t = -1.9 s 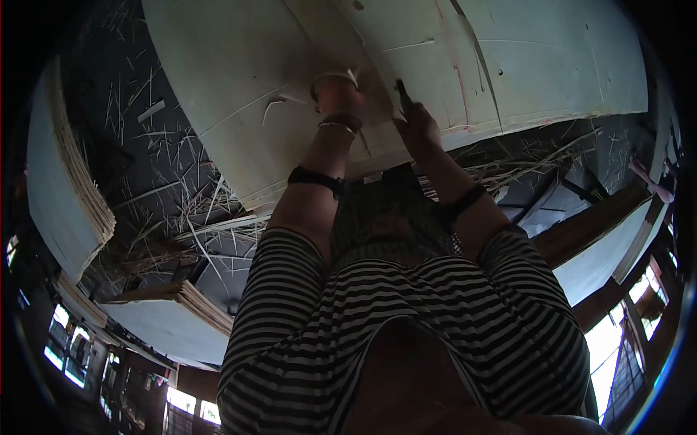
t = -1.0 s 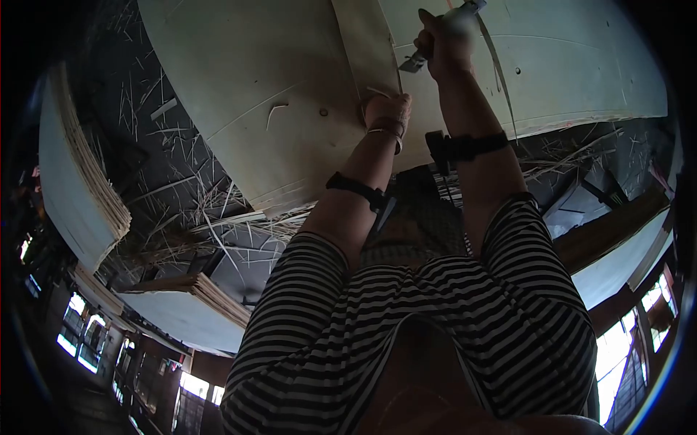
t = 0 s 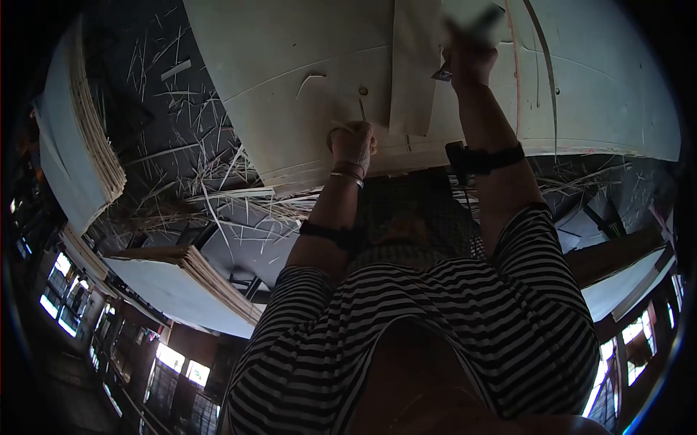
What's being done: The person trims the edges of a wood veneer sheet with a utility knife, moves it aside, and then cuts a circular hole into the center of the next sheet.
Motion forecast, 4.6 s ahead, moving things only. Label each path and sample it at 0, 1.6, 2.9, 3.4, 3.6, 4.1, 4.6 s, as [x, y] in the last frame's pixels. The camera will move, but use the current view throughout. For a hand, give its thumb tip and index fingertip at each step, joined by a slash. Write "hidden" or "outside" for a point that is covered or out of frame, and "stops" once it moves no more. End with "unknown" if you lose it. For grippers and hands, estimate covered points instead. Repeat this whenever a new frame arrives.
utility knife: [470, 41] [608, 184] hidden hidden hidden [587, 106] [566, 105]
roll of tape: [344, 139] [520, 134] [547, 112] [555, 114] [536, 97] [512, 102] [505, 91]
wide veneer strip: [414, 63] [423, 12] stops
long thin veneer sliver: hidden [520, 66] [520, 51] [535, 59] [532, 53] [502, 59] [504, 61]
left hand: [370, 123]/[370, 132] [544, 141]/[542, 146] [560, 105]/[561, 108] [562, 99]/[562, 106] [547, 85]/[544, 98] [530, 111]/[524, 104] [522, 109]/[510, 104]
right hand: [441, 18]/[454, 37] [593, 167]/[594, 179] unknown

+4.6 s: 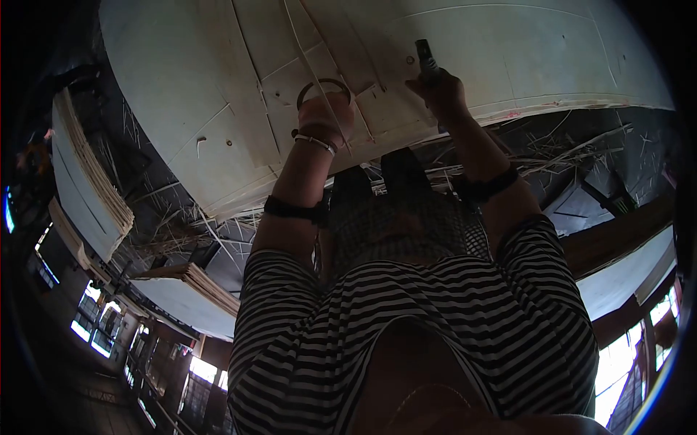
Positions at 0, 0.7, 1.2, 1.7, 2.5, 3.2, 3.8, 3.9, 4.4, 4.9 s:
utility knife: [429, 70] [419, 47] [415, 40] [330, 140] [226, 129] [351, 81] [362, 178] [355, 187] [336, 112] [265, 107]
roll of tape: [325, 96] [360, 60] [380, 78] [269, 169] [233, 174] [236, 159] [263, 154] [269, 152] [249, 139] [191, 121]
wide veneer strip: [240, 65] [240, 65] [240, 65] [240, 65] [240, 65] [240, 65] [232, 73] [235, 72] [244, 76] [228, 85]
long thin veneer sliver: [310, 67] [321, 64] [329, 57] hidden hidden hidden hidden hidden hidden hidden
broad veneer patch piece: hidden hidden hidden hidden hidden [349, 55] [287, 91] [289, 91] [291, 89] [214, 104]
left hand: [351, 104]/[342, 103] [393, 81]/[374, 75] [402, 89]/[393, 87] [288, 179]/[282, 178] [248, 184]/[243, 181] [267, 149]/[245, 146] [276, 143]/[268, 137] [286, 141]/[277, 135] [261, 129]/[261, 127] [205, 120]/[205, 113]
right hand: [405, 84]/[421, 81] [408, 63]/[417, 60] [404, 56]/[428, 51] [316, 157]/[328, 136] [234, 137]/[244, 128] [365, 93]/[368, 83] [364, 196]/[368, 186] [365, 203]/[369, 193] [335, 132]/[356, 104] [258, 122]/[273, 110]

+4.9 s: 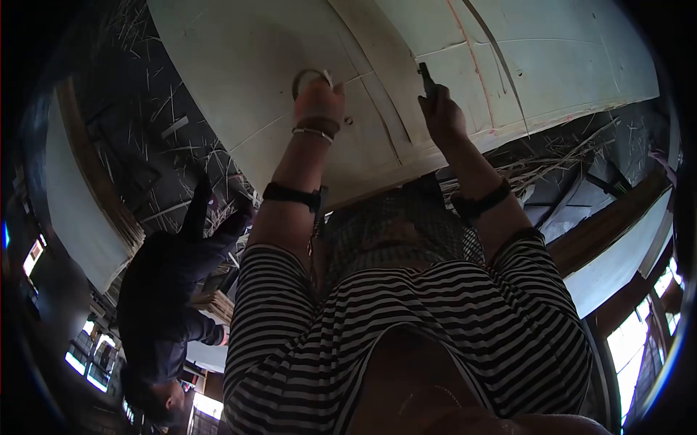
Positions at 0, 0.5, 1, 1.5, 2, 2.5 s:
utility knife: [429, 86] [371, 67] [390, 94] [405, 121] [421, 136] [483, 128]
roll of tape: [313, 85] [334, 50] [337, 53] [349, 70] stops
wide veneer strip: [381, 54] [387, 47] [387, 53] [399, 80] stops
broad veneer patch piece: [354, 71] [367, 46] [370, 57] [380, 85] [384, 82] [382, 67]
left hand: [342, 86]/[331, 80] [352, 52]/[359, 37] [372, 63]/[360, 33] [384, 81]/[368, 47] [385, 81]/[369, 49] [390, 75]/[370, 46]
right hand: [422, 98]/[435, 91] [385, 82]/[390, 79] [401, 108]/[408, 105] [413, 134]/[420, 133] [414, 150]/[425, 143] [466, 137]/[477, 137]

